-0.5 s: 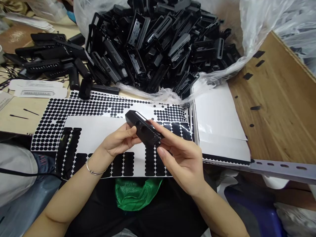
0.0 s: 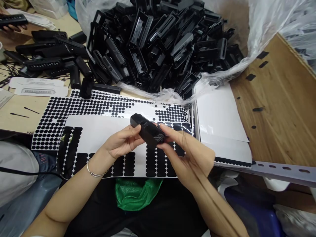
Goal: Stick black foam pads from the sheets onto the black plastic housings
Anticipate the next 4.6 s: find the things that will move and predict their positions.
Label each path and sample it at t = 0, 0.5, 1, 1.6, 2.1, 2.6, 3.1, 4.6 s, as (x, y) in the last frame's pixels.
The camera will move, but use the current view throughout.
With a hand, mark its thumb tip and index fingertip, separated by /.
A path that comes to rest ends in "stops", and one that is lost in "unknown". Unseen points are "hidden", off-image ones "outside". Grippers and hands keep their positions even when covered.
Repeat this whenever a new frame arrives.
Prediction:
black plastic housing: (147, 130) (140, 124) (141, 129) (145, 129) (139, 126) (140, 128) (141, 130) (138, 134)
left hand: (142, 125)/(149, 123) (147, 131)/(143, 118) (149, 139)/(149, 124) (149, 137)/(146, 124) (149, 136)/(148, 123) (151, 137)/(151, 126) (153, 142)/(153, 131) (146, 147)/(146, 135)
right hand: (160, 141)/(158, 125) (158, 135)/(153, 114) (159, 136)/(156, 124) (158, 141)/(159, 124) (155, 142)/(150, 137) (159, 138)/(151, 140) (158, 139)/(150, 141) (153, 147)/(142, 141)

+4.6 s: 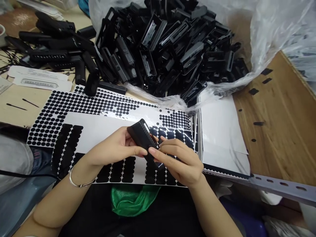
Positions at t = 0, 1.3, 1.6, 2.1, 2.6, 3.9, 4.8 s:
left hand: (153, 154)/(152, 141) (153, 151)/(154, 139) (152, 147)/(153, 137) (153, 152)/(153, 145) (154, 155)/(153, 145) (155, 160)/(157, 148) (154, 157)/(153, 148)
right hand: (160, 154)/(150, 149) (159, 155)/(153, 153) (158, 153)/(152, 152) (159, 152)/(150, 155) (159, 153)/(149, 154) (154, 165)/(151, 158) (157, 157)/(152, 160)

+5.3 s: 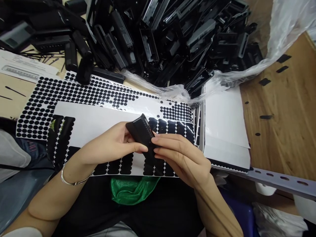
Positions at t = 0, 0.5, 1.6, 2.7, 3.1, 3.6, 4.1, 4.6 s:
black plastic housing: (143, 135) (143, 135) (145, 137) (143, 134) (144, 134) (144, 130) (117, 105) (151, 164)
oblong black foam pad: hidden hidden hidden hidden hidden (167, 157) (283, 161) (181, 127)
left hand: (153, 149)/(151, 143) (153, 146)/(151, 140) (154, 148)/(153, 136) (154, 147)/(154, 134) (155, 147)/(154, 136) (150, 133)/(151, 123) (132, 114)/(128, 107) (146, 179)/(170, 123)
right hand: (157, 154)/(152, 150) (157, 148)/(150, 145) (161, 149)/(153, 157) (151, 158)/(152, 151) (157, 149)/(154, 154) (174, 152)/(167, 156) (279, 162)/(258, 163) (174, 131)/(194, 126)

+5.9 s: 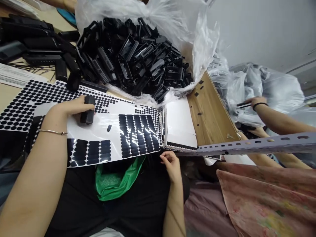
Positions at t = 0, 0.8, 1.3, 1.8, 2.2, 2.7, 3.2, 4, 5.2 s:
black plastic housing: (88, 110) (92, 111) (103, 93) (122, 106) stops
oblong black foam pad: (109, 128) (109, 128) (109, 128) (125, 116) (141, 105) (133, 115) (131, 116) stops
left hand: (102, 107)/(91, 104) (98, 110)/(96, 99) (110, 93)/(101, 87) (126, 101)/(123, 102) (129, 107)/(126, 100) (130, 109)/(124, 105) (131, 109)/(125, 105) (130, 110)/(124, 106) (130, 116)/(124, 108)
right hand: (159, 154)/(162, 156) (164, 145)/(171, 151) (128, 127)/(121, 127) unknown

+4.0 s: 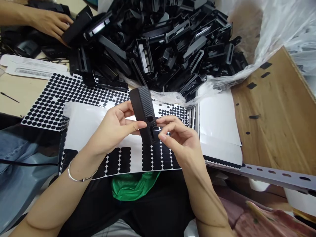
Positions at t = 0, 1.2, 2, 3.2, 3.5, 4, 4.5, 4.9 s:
black plastic housing: (145, 115) (143, 116) (133, 109) (137, 114) (134, 119) (146, 175) hidden hidden
left hand: (154, 122)/(145, 111) (153, 130)/(144, 116) (149, 123)/(142, 115) (147, 127)/(139, 115) (150, 138)/(136, 125) (125, 156)/(145, 112) (128, 157)/(146, 124) (137, 138)/(146, 117)
right hand: (157, 132)/(160, 137) (154, 134)/(158, 139) (144, 134)/(149, 134) (146, 147)/(146, 127) (147, 147)/(153, 134) (158, 176)/(158, 176) (147, 157)/(145, 153) (151, 99)/(149, 93)

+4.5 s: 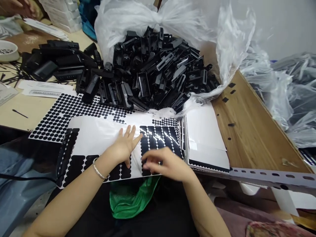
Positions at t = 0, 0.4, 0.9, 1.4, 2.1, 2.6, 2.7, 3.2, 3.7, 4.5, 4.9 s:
black plastic housing: (138, 103) (139, 105) (131, 117) (138, 123) (142, 125) (147, 130) (147, 130) (145, 128) (146, 129) (129, 116) (129, 116)
left hand: (124, 166)/(141, 134) (133, 147)/(141, 127) (137, 118)/(138, 116) (143, 124)/(144, 122) (147, 125)/(147, 123) (152, 132)/(151, 128) (152, 132)/(151, 128) (153, 133)/(151, 128) (151, 133)/(150, 129) (133, 118)/(133, 115) (133, 119)/(133, 117)
right hand: (142, 162)/(140, 159) (144, 112)/(143, 107) (149, 121)/(147, 122) (161, 123)/(160, 124) (161, 125)/(161, 126) (154, 129)/(155, 131) (151, 130)/(152, 133) (150, 131)/(151, 133) (149, 131)/(155, 118) (144, 132)/(141, 130) (147, 129)/(138, 128)

